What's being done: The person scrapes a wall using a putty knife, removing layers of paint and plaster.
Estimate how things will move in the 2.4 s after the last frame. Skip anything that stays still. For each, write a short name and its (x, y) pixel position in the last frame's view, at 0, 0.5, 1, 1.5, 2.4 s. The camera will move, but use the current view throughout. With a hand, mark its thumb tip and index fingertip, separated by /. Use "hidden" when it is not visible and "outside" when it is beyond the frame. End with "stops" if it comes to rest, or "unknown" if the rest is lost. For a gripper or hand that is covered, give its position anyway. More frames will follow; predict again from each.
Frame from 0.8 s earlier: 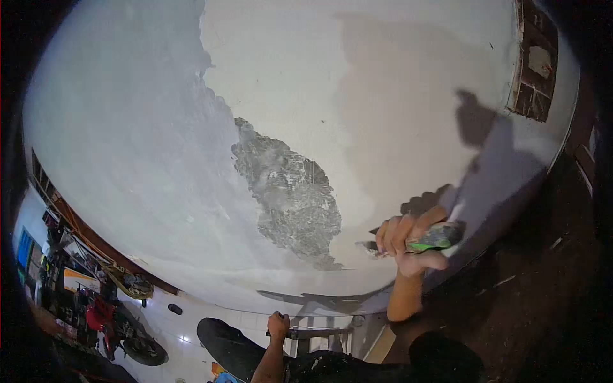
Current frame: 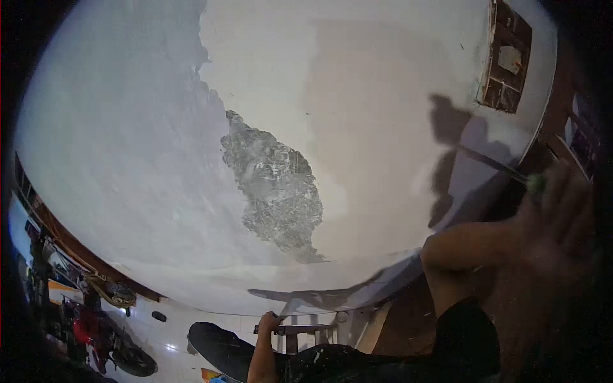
green-handled putty knife: (525, 179) (482, 197) (422, 190) (497, 198) (426, 225)
right hand: (583, 252)/(572, 229) (524, 186)/(505, 208) (478, 178)/(468, 194) (537, 203)/(536, 183) (464, 226)/(436, 240)

